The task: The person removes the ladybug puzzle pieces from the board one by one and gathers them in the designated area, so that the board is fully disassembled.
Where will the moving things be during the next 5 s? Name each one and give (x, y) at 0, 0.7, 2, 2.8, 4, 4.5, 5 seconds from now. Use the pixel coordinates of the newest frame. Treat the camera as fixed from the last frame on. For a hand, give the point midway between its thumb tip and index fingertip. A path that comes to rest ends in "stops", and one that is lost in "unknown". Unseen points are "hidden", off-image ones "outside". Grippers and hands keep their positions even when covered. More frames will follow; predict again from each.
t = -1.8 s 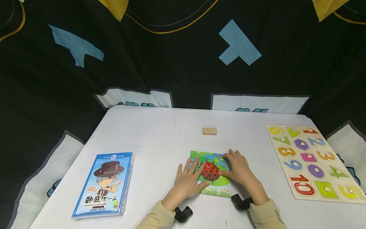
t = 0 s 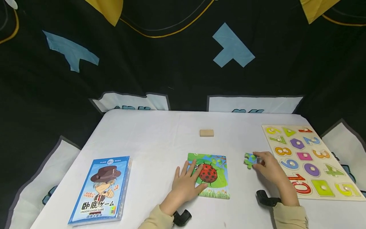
blue and green leaf corner puzzle piece: (250, 160) (261, 160) stops
blue, green and red edge puzzle piece: (208, 161) (208, 161) (206, 161) (207, 160) (232, 156) (245, 157) (241, 157)
right hand: (248, 158) (258, 158) (209, 163) (209, 164) (233, 156) (247, 156) (230, 156)

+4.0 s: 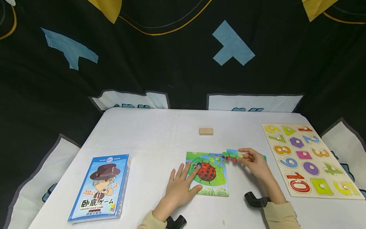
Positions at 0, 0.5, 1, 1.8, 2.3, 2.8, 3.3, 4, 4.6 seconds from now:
blue, green and red edge puzzle piece: (232, 155) (244, 156) stops
green corner puzzle piece with ladybug eye: (193, 158) (193, 158) (193, 158) (193, 158) (192, 158) (191, 158) (199, 156) (227, 156) (226, 155)
right hand: (233, 154) (246, 155) (229, 154) (195, 160) (193, 159) (190, 157) (201, 153) (225, 153) (221, 162)

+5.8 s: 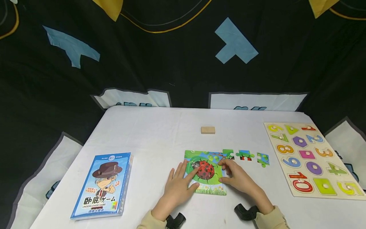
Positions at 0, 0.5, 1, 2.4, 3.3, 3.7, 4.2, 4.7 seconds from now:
light green and red edge puzzle piece: (216, 172) (215, 172) (214, 171) (265, 172) stops
red black-spotted puzzle piece: (204, 172) (204, 172) (204, 172) (204, 172) (204, 172) (205, 171) (203, 169) (222, 165)
right hand: (213, 172) (213, 171) (213, 170) (262, 171) (205, 169) (203, 170) (201, 169) (218, 164)

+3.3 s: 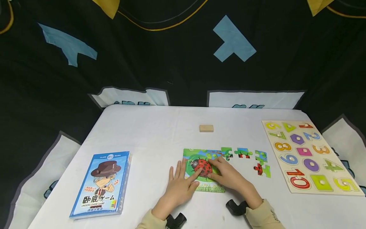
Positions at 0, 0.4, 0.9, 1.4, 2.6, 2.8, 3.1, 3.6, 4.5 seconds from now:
red black-spotted puzzle piece: (204, 169) (203, 169) (201, 168) (221, 163) (243, 166) stops
right hand: (204, 167) (202, 168) (200, 167) (217, 162) (232, 165) (213, 168) (196, 169) (192, 168) (191, 169)

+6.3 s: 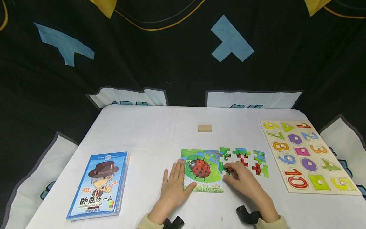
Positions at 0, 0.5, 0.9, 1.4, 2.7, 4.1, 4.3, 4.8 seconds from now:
green and white grass corner puzzle piece: (216, 185) (216, 185) (216, 185) (215, 185) (268, 188) stops
green and white grass edge puzzle piece: (201, 185) (201, 185) (201, 185) (201, 185) (201, 185) (199, 185) (200, 183) (208, 180)
right hand: (219, 171) (217, 171) (211, 181) (210, 183) (261, 187) (200, 181) (199, 181) (208, 178)

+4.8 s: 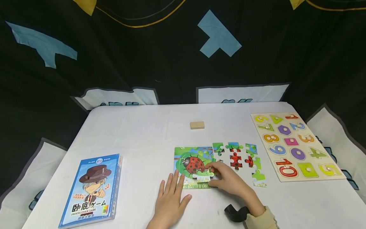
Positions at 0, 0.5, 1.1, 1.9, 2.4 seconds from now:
green and white grass edge puzzle piece: (203, 176) (241, 177) stops
right hand: (203, 175) (238, 176) (224, 174) (182, 178) (181, 177)

